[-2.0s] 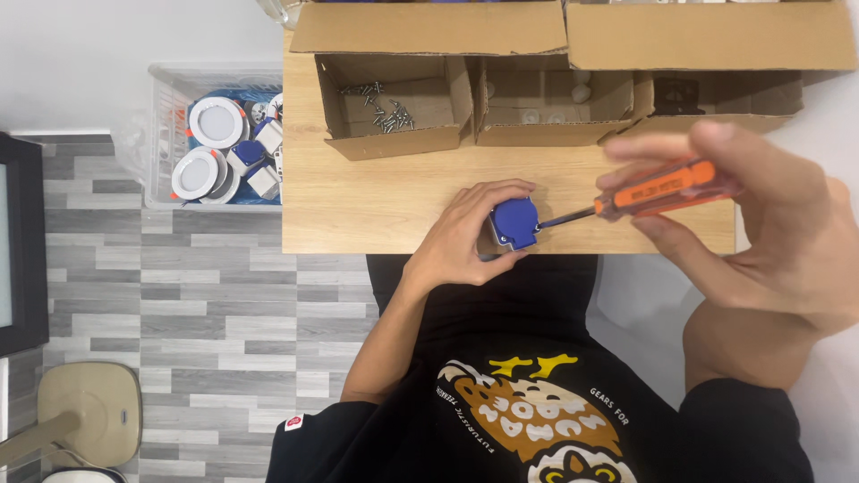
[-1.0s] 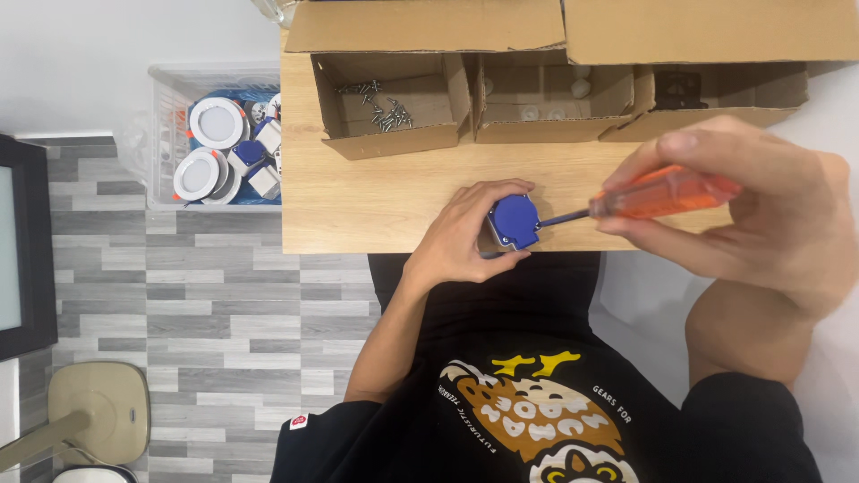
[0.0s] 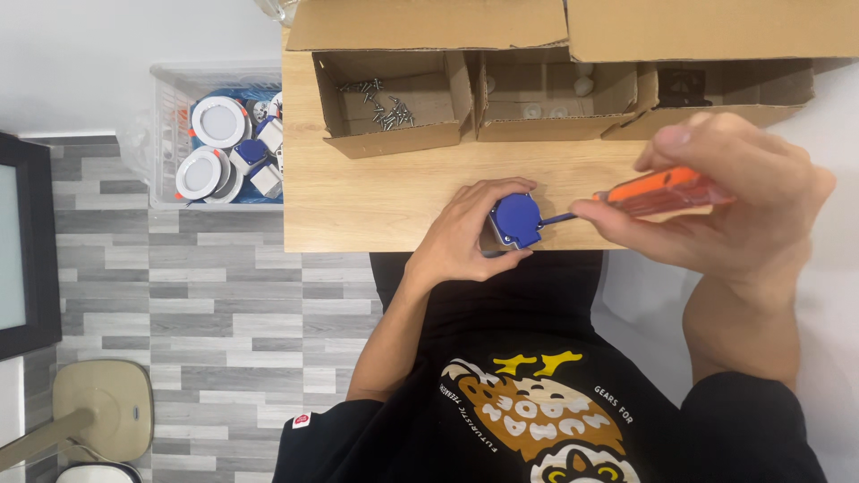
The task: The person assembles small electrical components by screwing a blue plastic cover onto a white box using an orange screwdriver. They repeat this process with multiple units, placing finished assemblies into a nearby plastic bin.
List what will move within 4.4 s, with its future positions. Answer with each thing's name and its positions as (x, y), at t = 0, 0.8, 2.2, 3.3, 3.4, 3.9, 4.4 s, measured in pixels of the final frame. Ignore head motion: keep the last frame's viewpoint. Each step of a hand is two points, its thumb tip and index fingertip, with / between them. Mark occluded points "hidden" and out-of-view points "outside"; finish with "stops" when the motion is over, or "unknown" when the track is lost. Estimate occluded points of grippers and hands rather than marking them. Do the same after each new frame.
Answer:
orange-handled screwdriver: (642, 196) (642, 203) (638, 205) (634, 200) (631, 197) (630, 217) (623, 197)
right hand: (572, 218)/(659, 139) (571, 236)/(654, 161) (613, 234)/(640, 164) (575, 215)/(637, 155) (567, 206)/(647, 143) (648, 224)/(638, 169) (576, 214)/(671, 139)

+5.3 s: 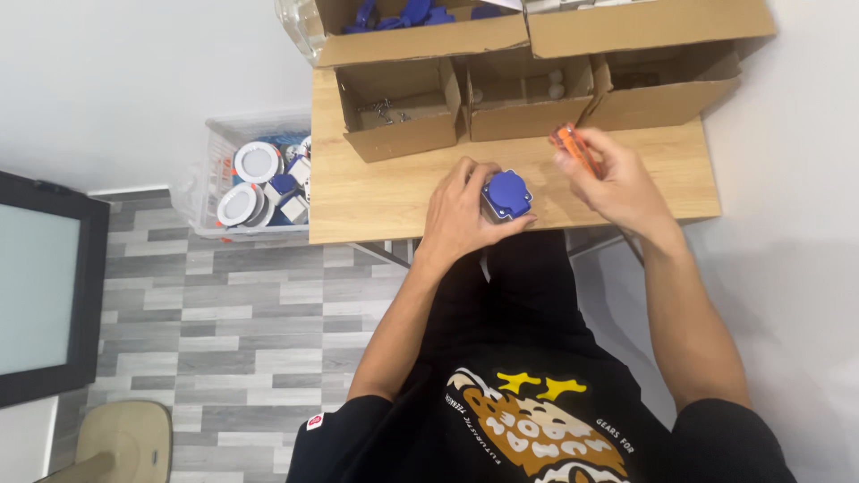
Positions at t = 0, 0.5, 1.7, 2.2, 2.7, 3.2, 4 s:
orange-handled screwdriver: (578, 154) (614, 174) outside outside outside outside outside
white box with blue cover: (506, 197) (539, 197) outside outside outside outside outside
left hand: (531, 221)/(499, 168) (534, 240)/(533, 161) outside outside outside outside outside
right hand: (554, 159)/(553, 136) (582, 168)/(560, 136) outside outside outside outside (565, 25)/outside

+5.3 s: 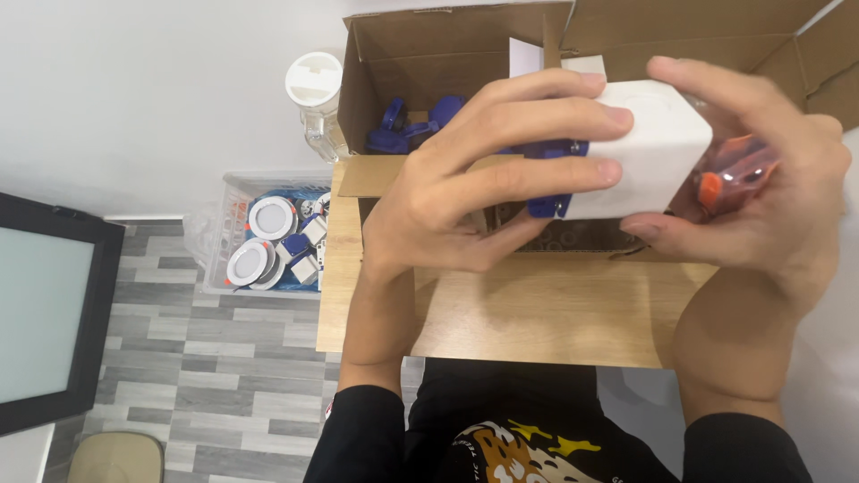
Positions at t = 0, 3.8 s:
orange-handled screwdriver: (734, 174) (769, 166)
left hand: (561, 168)/(607, 168) (467, 115)/(468, 92)
right hand: (617, 222)/(673, 72) (698, 199)/(702, 158)

